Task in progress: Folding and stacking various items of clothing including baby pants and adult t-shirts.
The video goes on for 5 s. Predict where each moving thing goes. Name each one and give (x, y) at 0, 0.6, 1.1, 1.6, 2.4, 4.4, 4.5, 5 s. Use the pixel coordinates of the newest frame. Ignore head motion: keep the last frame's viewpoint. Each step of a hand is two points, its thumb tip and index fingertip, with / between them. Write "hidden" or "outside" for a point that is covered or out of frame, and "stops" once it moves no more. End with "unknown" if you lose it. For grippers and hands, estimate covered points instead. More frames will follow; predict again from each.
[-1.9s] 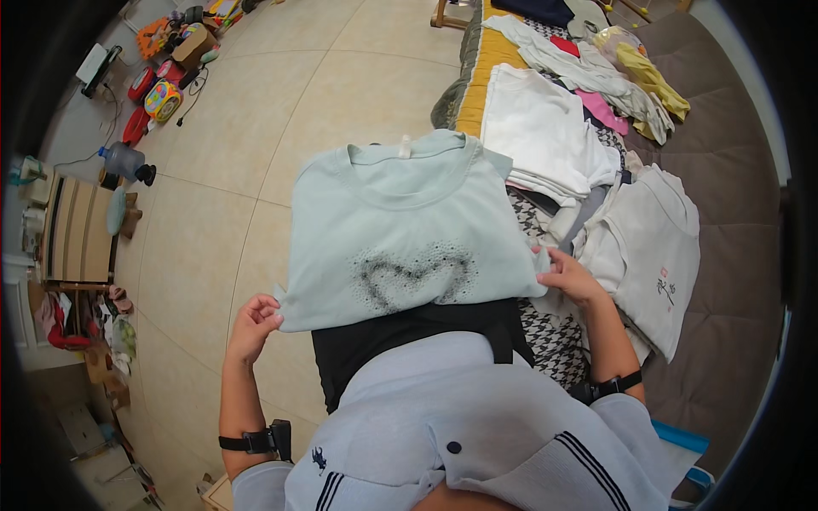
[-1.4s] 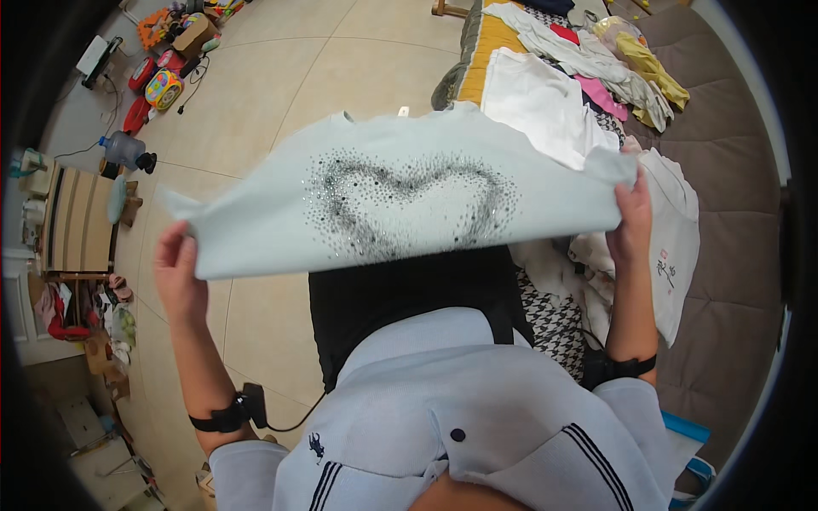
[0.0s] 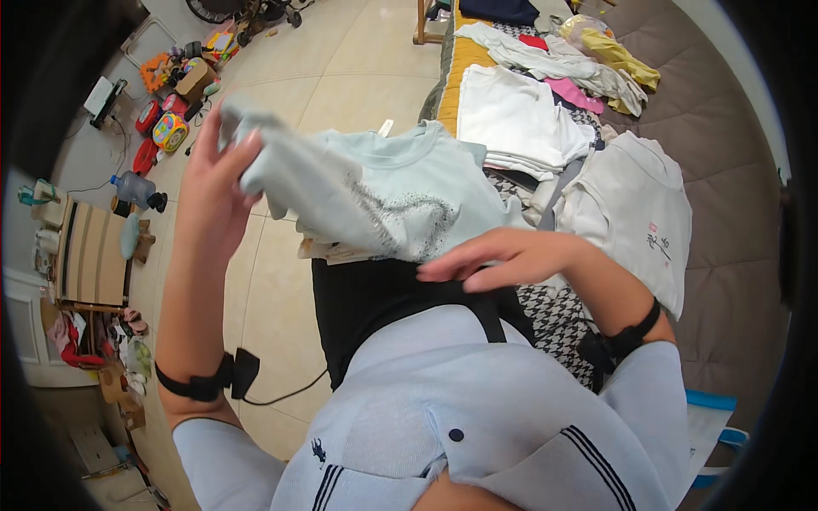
pale blue t-shirt with heart print: (383, 194) (472, 142) (560, 63) (495, 126) (476, 116) (393, 185) (400, 215) (404, 218)
left hand: (257, 129)/(240, 98) (441, 151)/(403, 48) (391, 54)/(392, 34) outside outside (271, 233)/(268, 219) (321, 295)/(322, 288) (329, 294)/(319, 289)
right hand: (471, 285)/(432, 260) (492, 104)/(481, 82) (563, 28)/(532, 11) (517, 25)/(485, 14) (508, 25)/(476, 16) (513, 204)/(518, 185) (498, 269)/(495, 258) (491, 235)/(499, 233)

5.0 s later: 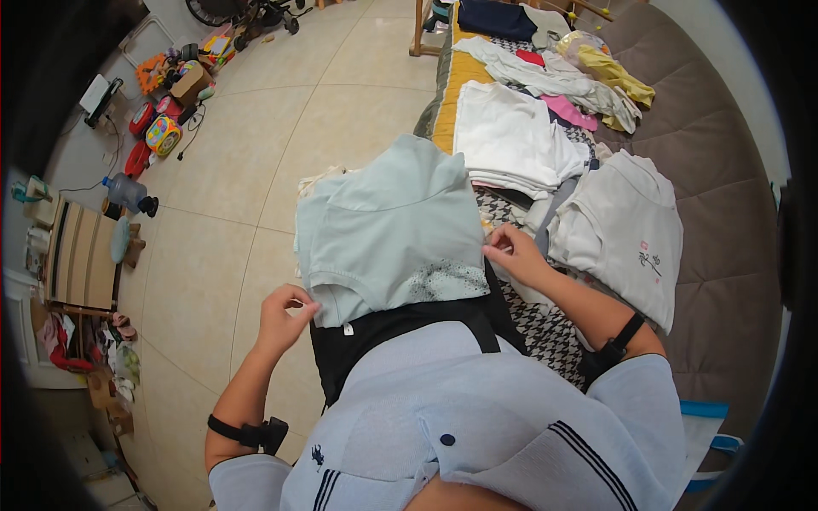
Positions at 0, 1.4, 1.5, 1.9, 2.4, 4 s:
pale blue t-shirt with heart print: (396, 238) (429, 126) (449, 100) (524, 83) (507, 137) (518, 135)
white t-shirt with black logo: (547, 77) (547, 77) (547, 77) (547, 77) (547, 77) (541, 39)
left hand: (322, 312)/(312, 307) (312, 119)/(321, 116) (347, 87)/(350, 88) (455, 94)/(455, 92) (441, 151)/(435, 128) (466, 173)/(479, 157)
right hand: (482, 254)/(490, 252) (510, 115)/(498, 114) (528, 99)/(518, 97) (579, 121)/(573, 119) (546, 181)/(555, 180) (587, 25)/(590, 27)

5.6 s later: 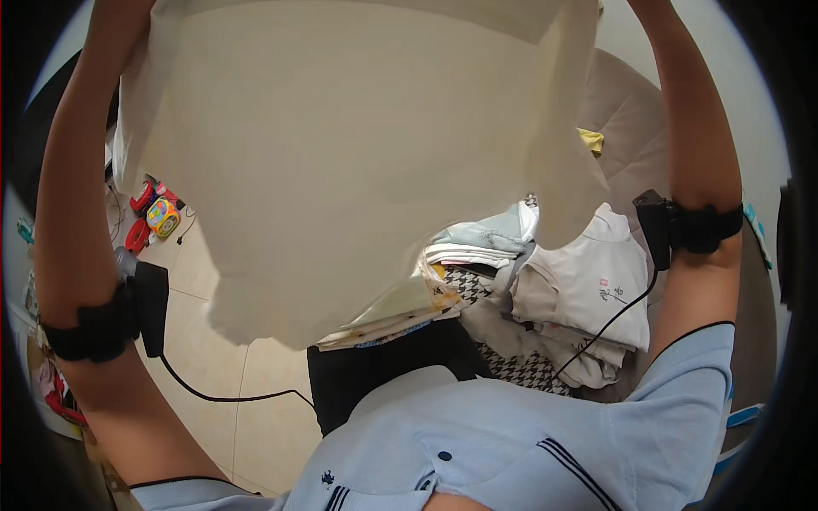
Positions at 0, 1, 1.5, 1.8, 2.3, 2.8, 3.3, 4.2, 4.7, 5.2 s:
white t-shirt with black logo: (358, 153) (393, 309) (388, 319) (384, 320) (397, 323) (383, 316) (386, 309) (380, 320) (373, 312) (318, 192)
left hand: outside (367, 369)/(361, 362) (305, 334)/(310, 350) (322, 343)/(325, 356) (292, 315)/(293, 317) (271, 295)/(272, 296) (246, 355)/(248, 352) (282, 342)/(293, 350) (204, 325)/(209, 304) (46, 151)/(56, 134)
right hand: outside (530, 273)/(522, 272) (478, 323)/(478, 338) (478, 299)/(463, 309) (482, 285)/(467, 292) (479, 291)/(466, 295) (539, 234)/(531, 234) (502, 262)/(495, 269) (586, 141)/(566, 142) outside

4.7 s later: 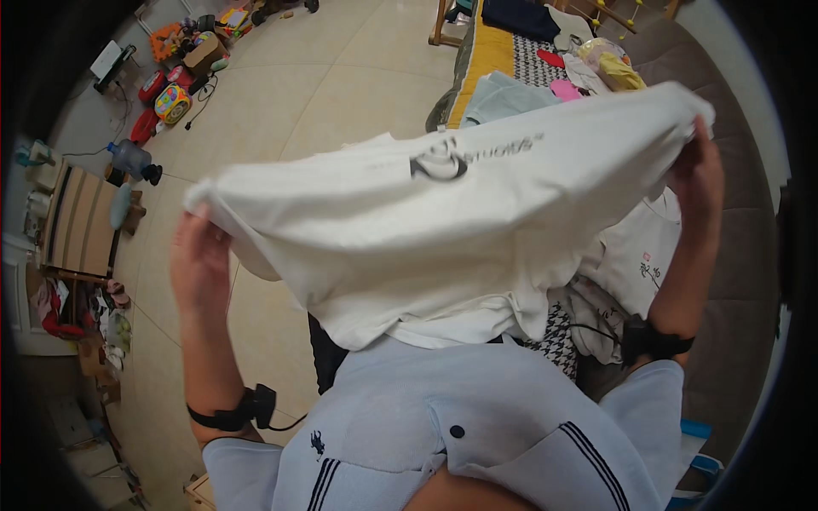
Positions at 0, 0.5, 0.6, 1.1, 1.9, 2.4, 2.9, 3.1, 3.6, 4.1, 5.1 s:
white t-shirt with black logo: (435, 220) (393, 45) (376, 37) (436, 21) (423, 226) (413, 229) (414, 229) (412, 229) (416, 227) (404, 225) (412, 232)

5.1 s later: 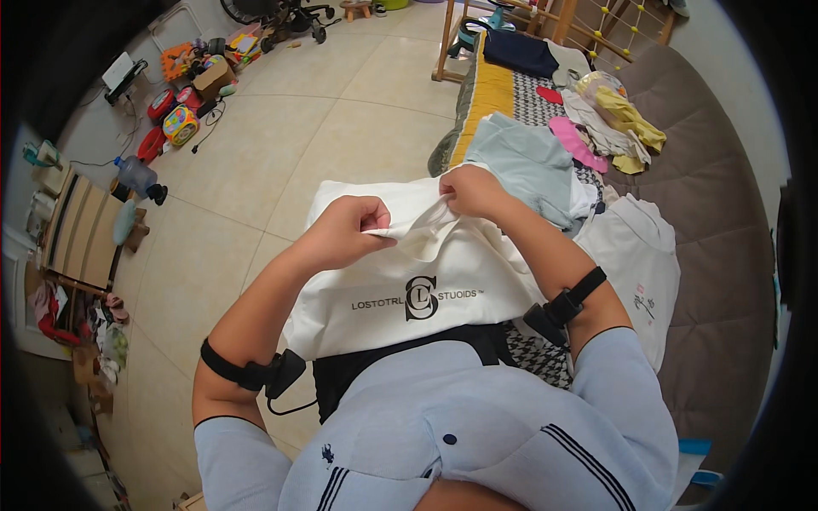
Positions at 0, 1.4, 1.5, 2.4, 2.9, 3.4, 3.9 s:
white t-shirt with black logo: (409, 272) (412, 265) (411, 266) (436, 264) (435, 262) (420, 266) (413, 267)
left hand: (391, 243)/(377, 235) (279, 232)/(276, 231) (280, 229)/(279, 216) (428, 220)/(462, 211) (424, 216)/(459, 216) (429, 204)/(460, 197) (326, 222)/(319, 220)
right hand: (455, 202)/(444, 192) (486, 233)/(485, 214) (488, 236)/(487, 220) (511, 244)/(505, 246) (522, 237)/(528, 229) (474, 218)/(481, 209) (478, 213)/(481, 210)

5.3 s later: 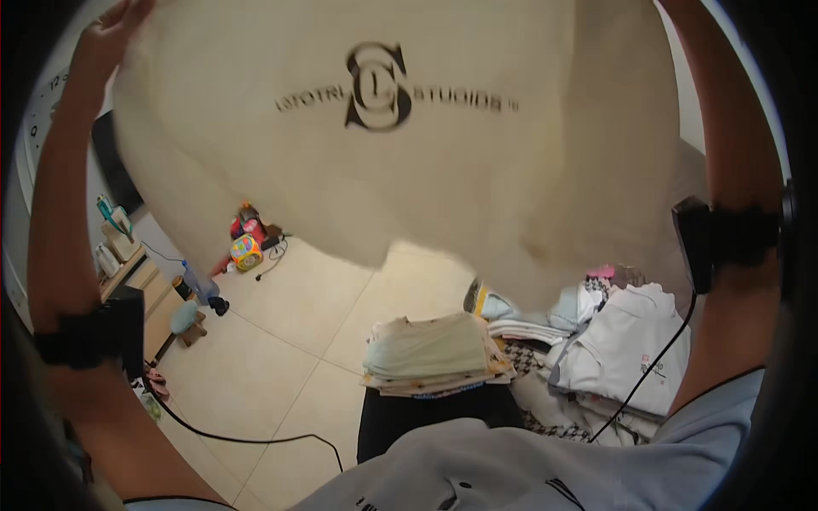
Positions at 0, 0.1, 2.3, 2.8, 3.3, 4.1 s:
white t-shirt with black logo: (390, 134) (384, 137) (348, 258) (368, 278) (439, 346) (451, 359)

